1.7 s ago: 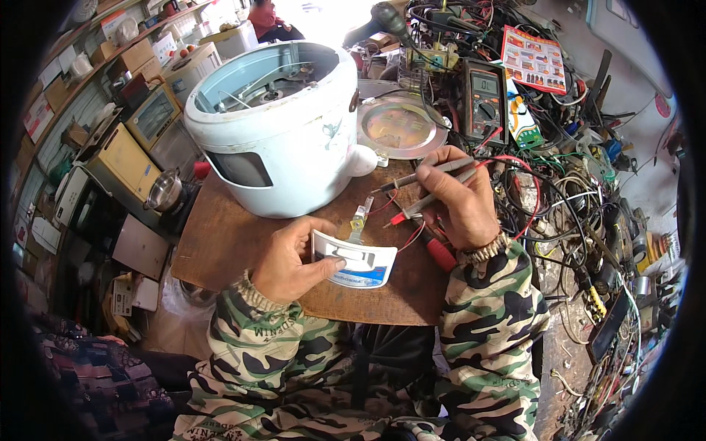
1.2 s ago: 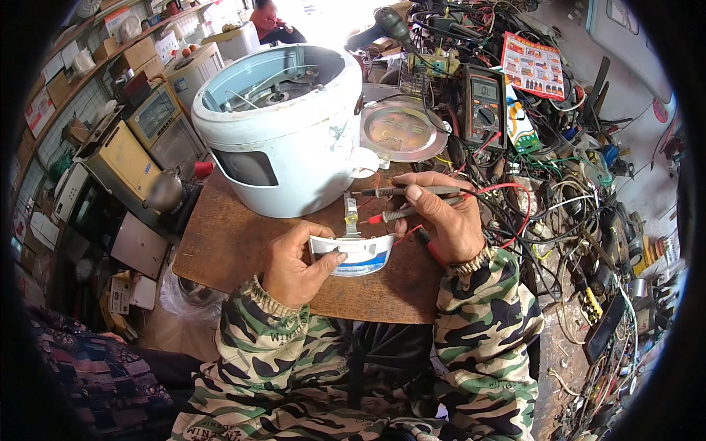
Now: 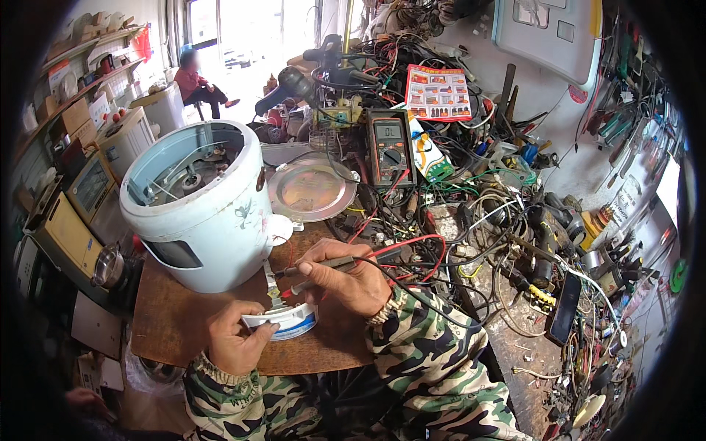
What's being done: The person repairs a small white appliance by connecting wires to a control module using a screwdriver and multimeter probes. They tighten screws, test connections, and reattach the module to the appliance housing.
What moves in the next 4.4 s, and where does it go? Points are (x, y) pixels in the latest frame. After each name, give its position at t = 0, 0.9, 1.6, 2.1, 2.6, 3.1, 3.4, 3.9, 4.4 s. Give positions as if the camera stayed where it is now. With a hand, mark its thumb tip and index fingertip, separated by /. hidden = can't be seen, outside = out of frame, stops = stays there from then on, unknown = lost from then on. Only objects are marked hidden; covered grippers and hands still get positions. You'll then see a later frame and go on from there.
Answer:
pair of red and black multimeter probes: (320, 272) (331, 267) (334, 266) (334, 267) (333, 268) (332, 270) (333, 268) (334, 269) (322, 274)

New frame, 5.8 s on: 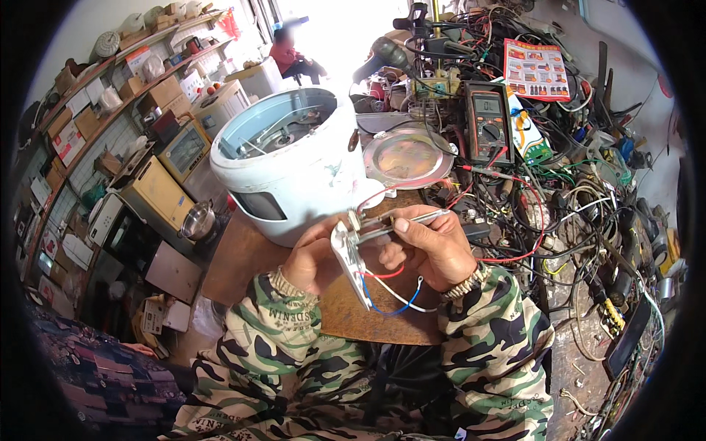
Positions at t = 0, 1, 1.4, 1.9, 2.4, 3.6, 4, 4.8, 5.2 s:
white and blue control panel module with lever and wires: (351, 260) (347, 261) (335, 276) (341, 274) (343, 273) (346, 277) (347, 278) (337, 259) (336, 254)
black-handled socket screwdriver: hidden (416, 240) (444, 238) (446, 225) (430, 216) (418, 232) (416, 236) stops
left hand: (331, 239)/(360, 215) (343, 224)/(359, 208) (341, 238)/(361, 230) (340, 232)/(360, 235) (343, 232)/(361, 232) (348, 239)/(360, 233) (353, 241)/(363, 234) (349, 267)/(358, 217) (339, 257)/(351, 216)
right hand: (400, 223)/(385, 219) (429, 219)/(420, 202) (459, 226)/(462, 215) (468, 233)/(466, 219) (452, 231)/(449, 205) (438, 244)/(437, 217) (431, 246)/(437, 224) (420, 241)/(438, 225) (412, 246)/(436, 238)

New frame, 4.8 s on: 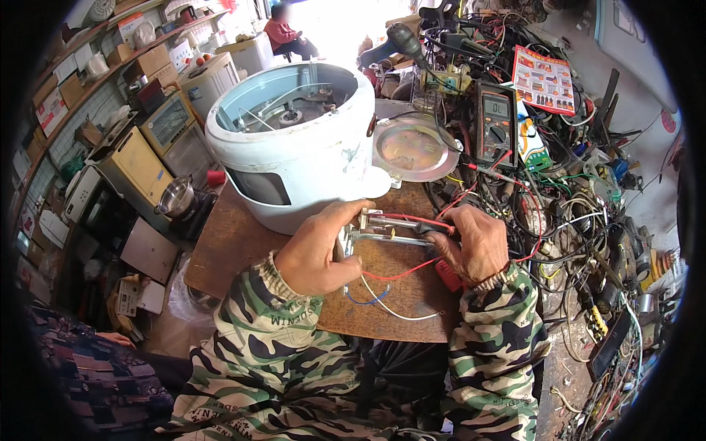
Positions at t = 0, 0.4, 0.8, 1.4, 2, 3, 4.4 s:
white and blue control panel module with lever and wires: (345, 251) (344, 246) (343, 246) (342, 244) (342, 241) (358, 263) (315, 250)
pair of red and black multimeter probes: (492, 173) (492, 173) (492, 173) (492, 173) (492, 173) (496, 174) (403, 233)
black-handled socket screwdriver: (426, 228) (423, 231) (421, 233) (422, 234) (453, 206) (433, 223) (433, 223)
left hand: (359, 260)/(369, 208) (348, 249)/(362, 206) (345, 249)/(362, 207) unknown
right hand: (428, 237)/(449, 222) (422, 242)/(445, 236) (421, 243)/(445, 239) (422, 241)/(447, 245) (454, 218)/(467, 214) (506, 179)/(509, 172) (428, 247)/(417, 219)

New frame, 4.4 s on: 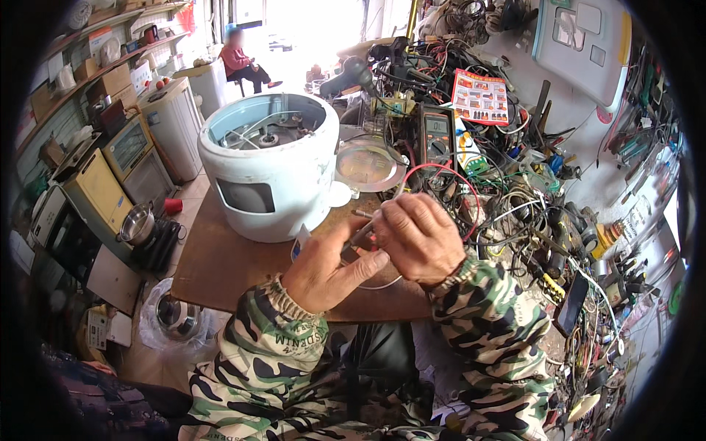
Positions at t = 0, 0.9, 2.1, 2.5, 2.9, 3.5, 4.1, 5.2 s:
white and blue control panel module with lever and wires: (303, 245) (319, 263) (330, 270) stops
pair of red and black multimeter probes: (370, 228) (417, 263) (386, 237) (385, 241) (384, 244) (378, 252) (374, 256) (387, 243)
left hand: (382, 253)/(369, 221) (309, 263)/(299, 219) (339, 273)/(322, 235) (337, 276)/(323, 237) (337, 278)/(320, 236) (336, 276)/(320, 244) (332, 278)/(314, 246) (335, 275)/(314, 239)
right hand: (392, 236)/(381, 214) (393, 264)/(397, 258) (379, 224)/(369, 233) (370, 230)/(363, 232) (368, 235)/(362, 234) (361, 244)/(359, 235) (353, 249)/(351, 241) (373, 235)/(364, 234)

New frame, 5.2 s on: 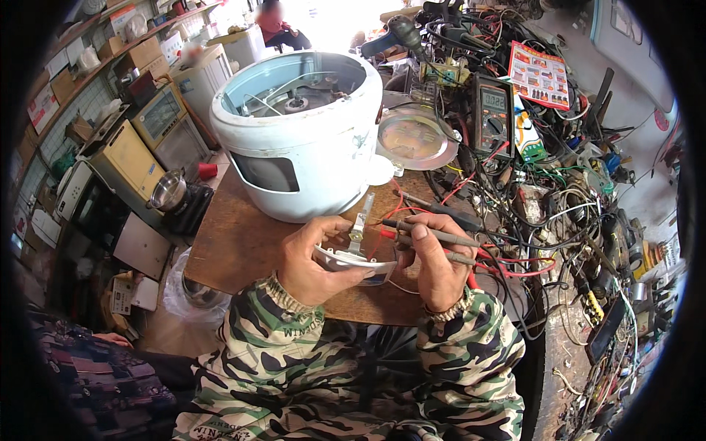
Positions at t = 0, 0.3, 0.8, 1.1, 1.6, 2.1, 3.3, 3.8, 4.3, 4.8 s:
pair of red and black multimeter probes: (431, 240) (432, 243) (405, 278) (412, 276) (425, 246) (414, 249) stops
left hand: (366, 267)/(346, 224) (359, 271)/(345, 218) (345, 263)/(338, 212) (350, 261)/(341, 215) (364, 267)/(348, 218) (365, 267)/(351, 223) (361, 267)/(347, 234) stops
right hand: (416, 227)/(405, 223) (416, 231)/(403, 222) (384, 261)/(384, 242) (390, 256)/(395, 234) (403, 235)/(395, 219) (391, 237)/(387, 222) (388, 244)/(387, 232) stops

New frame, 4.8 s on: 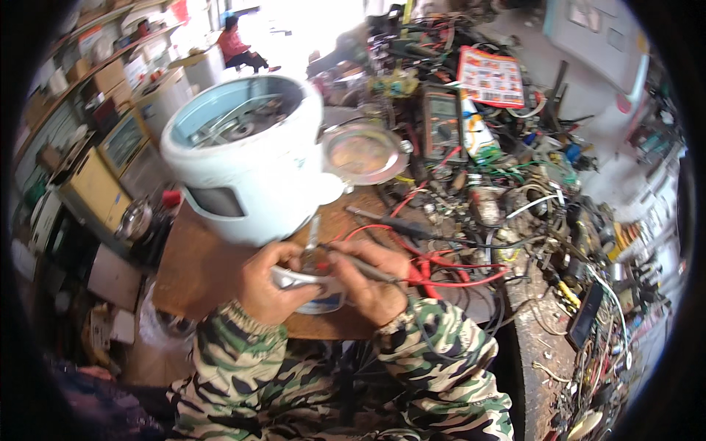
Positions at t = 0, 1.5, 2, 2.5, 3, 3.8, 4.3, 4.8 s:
white and blue control panel module with lever and wires: (310, 290) (302, 263) (303, 268) (262, 296) (197, 280) (267, 363) (274, 375) (283, 375)
left hand: (315, 287)/(300, 255) (310, 275)/(287, 239) (302, 279)/(289, 235) (237, 304)/(226, 285) (179, 311)/(165, 289) (256, 377)/(243, 378) (264, 394)/(256, 394) (277, 391)/(270, 393)
right hand: (334, 260)/(333, 247) (341, 280)/(329, 268) (343, 283)/(329, 270) (357, 294)/(369, 244) (316, 338)/(321, 334) (284, 310)/(277, 302) (288, 302)/(283, 294) (302, 301)/(282, 273)

